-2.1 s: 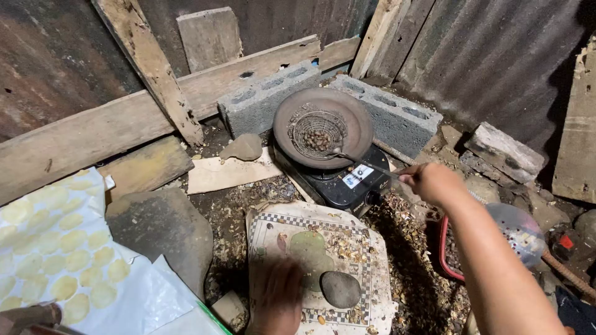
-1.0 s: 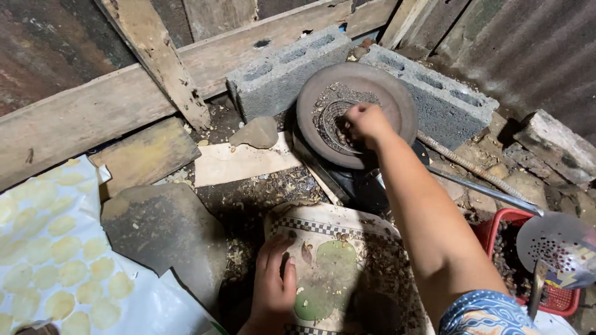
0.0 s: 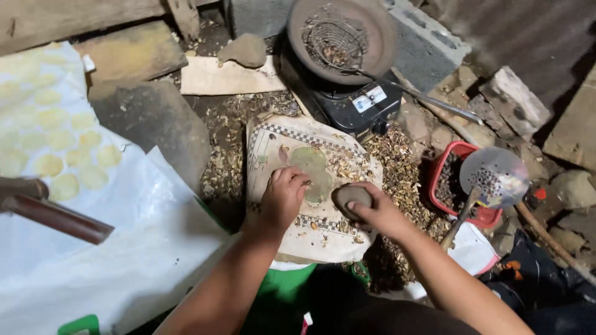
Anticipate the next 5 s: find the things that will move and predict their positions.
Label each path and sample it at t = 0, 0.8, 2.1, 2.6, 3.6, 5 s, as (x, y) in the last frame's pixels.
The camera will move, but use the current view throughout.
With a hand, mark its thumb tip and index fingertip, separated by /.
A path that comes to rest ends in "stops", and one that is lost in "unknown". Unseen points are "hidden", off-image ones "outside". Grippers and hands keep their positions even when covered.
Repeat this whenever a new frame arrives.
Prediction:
smooth round grey stone: (353, 200) (329, 175) (304, 183) (309, 169) (300, 171) (291, 174)
handful of roasted nuts: (300, 182) (292, 182) (285, 183) (283, 182) (280, 188) (273, 182)
left hand: (305, 189)/(306, 180) (299, 184)/(298, 178) (291, 184)/(292, 173) (289, 182)/(285, 176) (282, 186)/(283, 182) (281, 187)/(275, 172)
right hand: (349, 207)/(350, 185) (324, 182)/(327, 165) (307, 196)/(303, 176) (310, 178)/(313, 162) (304, 186)/(301, 167) (295, 184)/(293, 164)

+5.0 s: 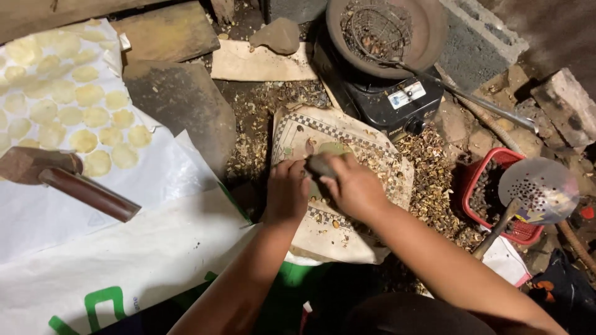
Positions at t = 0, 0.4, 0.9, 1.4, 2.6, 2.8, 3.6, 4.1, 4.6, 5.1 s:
smooth round grey stone: (321, 167) (329, 159) (336, 167) (328, 159) (328, 154) (355, 155) (365, 155) stops
handful of roasted nuts: (304, 173) (334, 196) (334, 196) (334, 196) (334, 196) (334, 196) (355, 199) (352, 199) (335, 193) (317, 198)
left hand: (309, 178)/(305, 162) (307, 177)/(307, 170) (323, 174)/(315, 167) (304, 175)/(307, 168) (305, 189)/(297, 164) (305, 187)/(298, 165) (327, 193)/(333, 192) (325, 193)/(327, 192) (310, 195)/(323, 184) (301, 174)/(302, 179)
right hand: (325, 177)/(325, 156) (328, 170)/(331, 153) (340, 182)/(344, 166) (329, 171)/(331, 153) (331, 165)/(332, 149) (359, 181)/(350, 150) (371, 192)/(368, 195) (347, 209)/(350, 204) (352, 206)/(352, 203) (328, 201)/(330, 197)

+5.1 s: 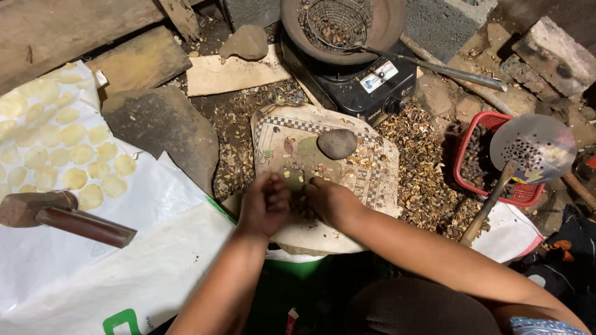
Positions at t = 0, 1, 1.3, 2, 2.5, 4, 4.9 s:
square-headed hammer with brown handle: (61, 219) (61, 219) (61, 219) (61, 219) (61, 219) outside (37, 206)
handful of roasted nuts: (277, 195) (285, 177) (265, 187) (279, 184) (100, 161) hidden hidden
left hand: (272, 173)/(274, 178) (290, 180)/(291, 175) (275, 167)/(278, 176) (282, 172)/(288, 168) (139, 116)/(161, 123) (39, 218)/(35, 218) (27, 236)/(17, 236)
right hand: (305, 195)/(308, 191) (311, 184)/(310, 182) (311, 183)/(309, 177) (308, 195)/(308, 183) (311, 112)/(300, 105) outside (42, 220)/(58, 202)

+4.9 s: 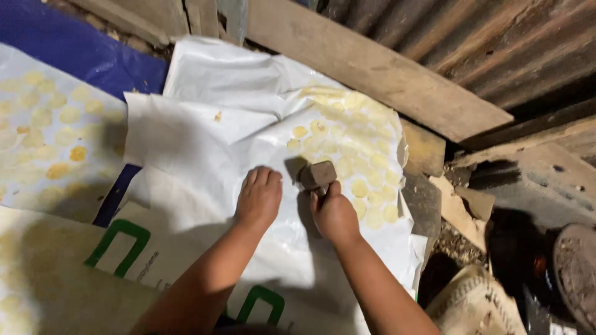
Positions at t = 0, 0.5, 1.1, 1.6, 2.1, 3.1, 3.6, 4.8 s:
square-headed hammer with brown handle: (319, 181) (320, 168) (368, 124) (310, 157) (296, 170) (341, 236) (427, 168) (323, 209)
left hand: (281, 181)/(279, 174) (276, 183)/(277, 175) (293, 172)/(287, 170) (270, 178)/(271, 164) (271, 188)/(269, 172) (276, 188)/(280, 180) (301, 186)/(297, 184) (275, 192)/(273, 188)
right hand: (313, 192)/(329, 192) (313, 183)/(330, 179) (346, 146)/(358, 153) (305, 167)/(319, 170) (297, 184)/(313, 179) (334, 251)/(353, 245) (393, 186)/(398, 196) (319, 223)/(335, 220)

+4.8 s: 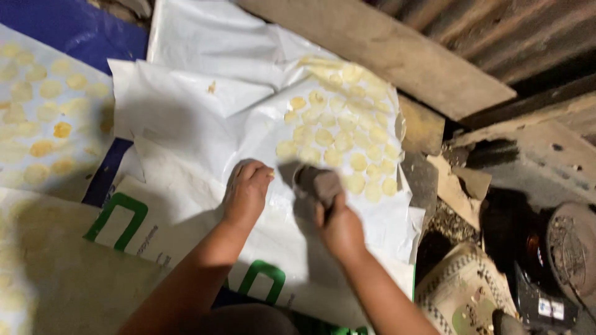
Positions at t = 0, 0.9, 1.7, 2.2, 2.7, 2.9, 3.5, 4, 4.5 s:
square-headed hammer with brown handle: (323, 189) (315, 161) (309, 176) (307, 162) (300, 158) (325, 197) (361, 227) (363, 211) (323, 160)
left hand: (275, 172)/(272, 168) (265, 183)/(268, 175) (268, 170)/(272, 156) (264, 166)/(271, 153) (261, 169)/(270, 154) (257, 170)/(264, 157) (243, 179)/(247, 169) (300, 166)/(306, 152) (287, 151)/(292, 141)
right hand: (319, 203)/(336, 199) (308, 179)/(325, 174) (304, 194)/(318, 191) (304, 179)/(322, 174) (297, 180)/(314, 172) (323, 222)/(338, 217) (360, 247)/(378, 243) (362, 231)/(374, 228) (321, 173)/(338, 169)

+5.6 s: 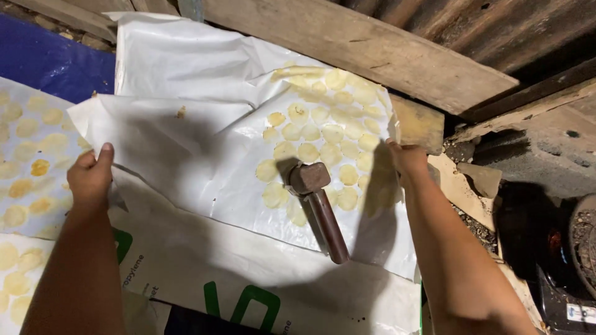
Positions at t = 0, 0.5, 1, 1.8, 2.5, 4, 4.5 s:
square-headed hammer with brown handle: (316, 197) (316, 197) (300, 194) (380, 195) (379, 237) (363, 229) (363, 229)
white plastic sheet with flat yellow chips: (247, 149) (242, 154) (241, 163) (235, 164) (251, 204) (363, 209) (363, 209)
left hand: (101, 149)/(106, 162) (38, 151)/(35, 146) (263, 202)/(245, 169) (300, 230)/(290, 217) (302, 265)/(307, 246) unknown
right hand: (391, 142)/(394, 152) (423, 155)/(412, 155) (297, 222)/(312, 212) (384, 231)/(398, 218) (373, 265)/(391, 259) outside/(483, 332) outside

